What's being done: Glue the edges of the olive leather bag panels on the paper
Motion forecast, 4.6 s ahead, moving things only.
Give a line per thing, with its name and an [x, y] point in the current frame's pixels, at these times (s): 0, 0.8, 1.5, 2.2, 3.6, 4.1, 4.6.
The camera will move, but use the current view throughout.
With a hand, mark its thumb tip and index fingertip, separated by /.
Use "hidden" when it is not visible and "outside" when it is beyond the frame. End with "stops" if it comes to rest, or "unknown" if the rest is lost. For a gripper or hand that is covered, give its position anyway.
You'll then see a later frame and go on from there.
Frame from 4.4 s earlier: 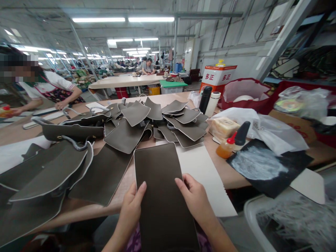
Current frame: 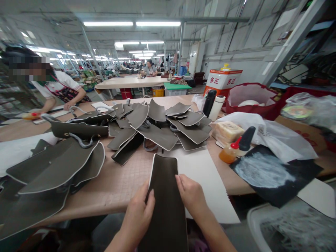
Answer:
olive leather bag panel: [165, 203] [158, 198] [158, 197] [312, 190] hidden hidden hidden
olive leather bag panel: [159, 137] [159, 137] [159, 137] [159, 137] [164, 195] [164, 179] [295, 187]
left hand: [155, 191]/[157, 178] [142, 175]/[144, 167] [142, 172]/[142, 163] [155, 140]/[154, 141] [150, 195]/[152, 182] [152, 176]/[157, 169] [123, 150]/[124, 146]
right hand: [178, 176]/[179, 186] [177, 193]/[179, 204] [184, 197]/[174, 202] [262, 206]/[266, 194] [181, 183]/[187, 197] [175, 192]/[172, 187] [275, 208]/[264, 195]

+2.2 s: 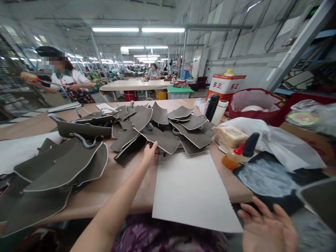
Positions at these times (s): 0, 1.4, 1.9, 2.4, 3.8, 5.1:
olive leather bag panel: [163, 140] [166, 199] [167, 183] [303, 197] hidden hidden
olive leather bag panel: [124, 139] [124, 139] [124, 139] [124, 139] [159, 183] [175, 180]
left hand: [158, 143]/[157, 144] [153, 198]/[154, 185] [154, 179]/[159, 172] [126, 151]/[127, 147] [137, 191]/[138, 184] [143, 195]/[148, 191]
right hand: [268, 216]/[272, 203] [184, 188]/[189, 203] [178, 196]/[175, 191] [282, 219]/[269, 204] [176, 175]/[176, 179] unknown

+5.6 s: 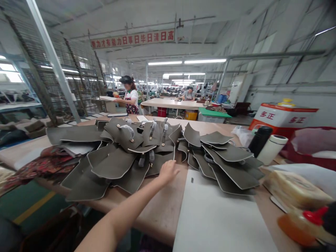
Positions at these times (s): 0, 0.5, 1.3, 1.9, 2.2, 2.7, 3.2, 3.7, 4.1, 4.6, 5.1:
olive leather bag panel: [168, 158] [180, 164] [203, 226] [213, 243] [216, 243] [219, 247] [211, 235] [205, 228] [202, 222] [236, 236] hidden
left hand: [180, 171]/[178, 162] [180, 178]/[181, 181] [193, 209]/[190, 203] [199, 227]/[200, 215] [196, 224]/[197, 212] [199, 231]/[199, 220] [191, 213]/[188, 205] [188, 208]/[184, 200] [188, 207]/[183, 196] [212, 200]/[217, 201] [214, 177]/[215, 171]

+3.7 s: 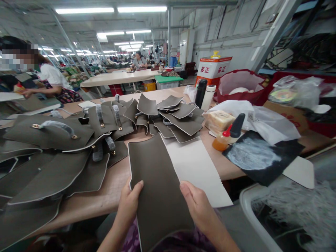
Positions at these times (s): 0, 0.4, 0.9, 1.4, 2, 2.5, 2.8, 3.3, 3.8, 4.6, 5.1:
olive leather bag panel: [158, 189] [155, 185] [181, 179] hidden hidden hidden hidden hidden hidden hidden hidden
olive leather bag panel: [183, 135] [183, 135] [183, 135] [183, 135] [180, 119] [160, 189] [152, 169] [169, 185] [163, 195] [172, 215] [173, 217]
left hand: [144, 180]/[143, 173] [144, 179]/[141, 171] [161, 162]/[168, 159] [170, 139]/[170, 134] [161, 120]/[165, 117] [146, 157]/[148, 153] [132, 181]/[135, 173] [138, 180]/[136, 167] [145, 184]/[143, 177] [160, 188]/[165, 186] [165, 188]/[163, 188]
right hand: [181, 185]/[181, 196] [181, 189]/[182, 202] [195, 195]/[189, 190] unknown

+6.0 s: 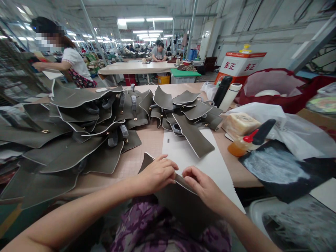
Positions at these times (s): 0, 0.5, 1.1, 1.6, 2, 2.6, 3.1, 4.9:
olive leather bag panel: [178, 200] [175, 192] [175, 189] [174, 190] [175, 190] [177, 186] [176, 186] hidden
left hand: [175, 182]/[172, 181] [166, 172]/[171, 164] [160, 167]/[164, 165] [177, 173]/[181, 173] [180, 173]/[183, 173] [181, 169]/[183, 170] [192, 173]/[190, 174] [189, 141]/[190, 142]
right hand: [185, 180]/[184, 181] [195, 182]/[194, 188] [195, 177]/[195, 182] [193, 177]/[192, 183] [192, 175]/[192, 181] [201, 174]/[199, 177] [200, 174]/[196, 175] [257, 199]/[249, 195]

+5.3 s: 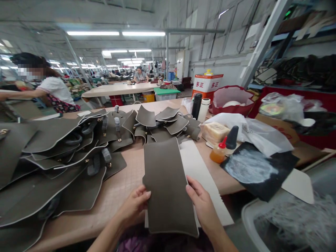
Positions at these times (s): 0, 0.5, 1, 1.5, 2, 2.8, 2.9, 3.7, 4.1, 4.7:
olive leather bag panel: [168, 188] [177, 191] [312, 200] hidden hidden hidden hidden hidden hidden hidden
olive leather bag panel: [162, 134] [162, 134] [162, 134] [170, 154] [171, 201] [166, 206] [167, 207] [163, 207] [163, 197] [305, 205]
left hand: [152, 192]/[157, 186] [162, 190]/[166, 185] [161, 150]/[165, 144] [145, 150]/[151, 146] outside/[151, 200] [153, 201]/[153, 192] [153, 202]/[155, 194] [150, 199]/[150, 192] [151, 188]/[152, 183] [156, 150]/[161, 144]
right hand: [188, 185]/[183, 176] [189, 198]/[186, 199] [255, 207]/[247, 199] [201, 178]/[187, 181] [184, 198]/[179, 180] [183, 195]/[183, 189] [184, 192]/[182, 193] [184, 183]/[180, 196] [182, 203]/[177, 208] [256, 206]/[251, 197]

